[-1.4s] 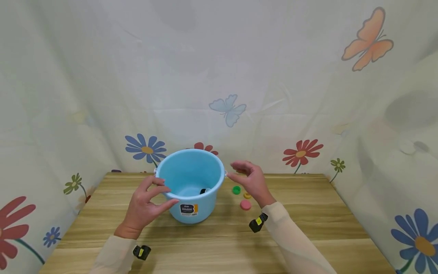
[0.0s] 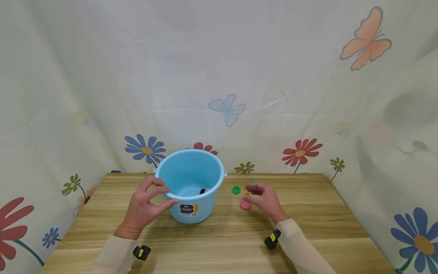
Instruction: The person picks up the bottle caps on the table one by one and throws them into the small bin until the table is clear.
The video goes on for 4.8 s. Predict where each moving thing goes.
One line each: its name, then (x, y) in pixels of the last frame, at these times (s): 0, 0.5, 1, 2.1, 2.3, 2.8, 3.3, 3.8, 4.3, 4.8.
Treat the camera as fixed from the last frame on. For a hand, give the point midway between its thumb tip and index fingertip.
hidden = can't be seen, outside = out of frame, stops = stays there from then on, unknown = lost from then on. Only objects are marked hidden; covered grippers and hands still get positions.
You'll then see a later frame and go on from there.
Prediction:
right hand: (240, 190) (240, 196) (239, 199) stops

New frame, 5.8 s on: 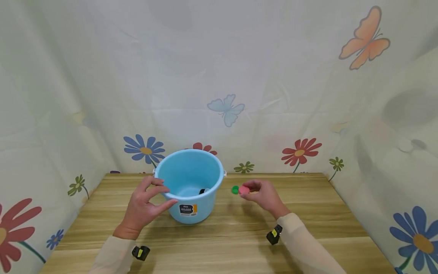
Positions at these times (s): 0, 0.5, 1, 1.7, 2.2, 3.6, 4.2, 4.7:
pink bottle cap: (244, 190) (243, 186) (242, 180) (236, 172) (230, 170) (213, 167) (209, 165) (208, 165)
right hand: (237, 189) (236, 184) (235, 180) (229, 171) (224, 169) (207, 167) (204, 165) (202, 164)

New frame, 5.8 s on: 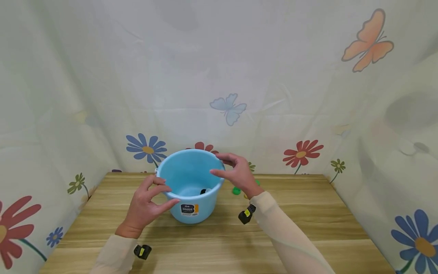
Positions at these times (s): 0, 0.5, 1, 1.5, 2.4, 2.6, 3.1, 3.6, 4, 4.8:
right hand: (210, 163) (222, 162) (231, 163) (238, 166) (251, 175) (253, 175) (252, 175) (250, 179) stops

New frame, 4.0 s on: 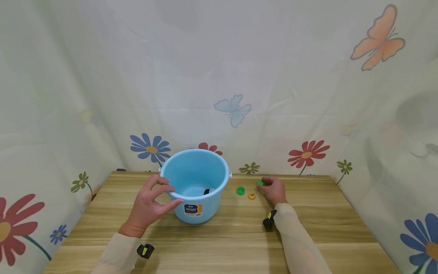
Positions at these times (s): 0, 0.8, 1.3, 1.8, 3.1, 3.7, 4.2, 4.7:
green bottle cap: (259, 183) (259, 183) (260, 184) (264, 185) (260, 180) (256, 179) (250, 176) (243, 173)
right hand: (254, 181) (253, 182) (254, 182) (258, 183) (254, 179) (249, 178) (243, 175) (238, 174)

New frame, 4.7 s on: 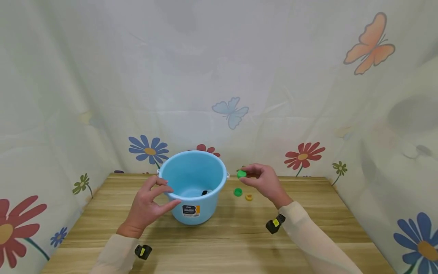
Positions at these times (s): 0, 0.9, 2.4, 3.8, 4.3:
green bottle cap: (241, 174) (228, 169) (214, 169) hidden hidden
right hand: (235, 175) (222, 169) (208, 170) (217, 164) (228, 164)

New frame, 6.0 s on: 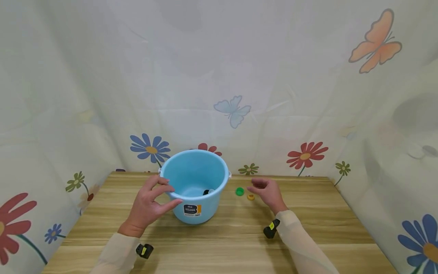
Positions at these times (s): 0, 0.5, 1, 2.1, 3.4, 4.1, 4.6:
yellow bottle cap: (250, 196) (250, 196) (250, 196) (250, 196) (250, 195) (250, 185) (248, 178)
right hand: (244, 183) (245, 191) (244, 193) (245, 195) (244, 194) (245, 185) (242, 177)

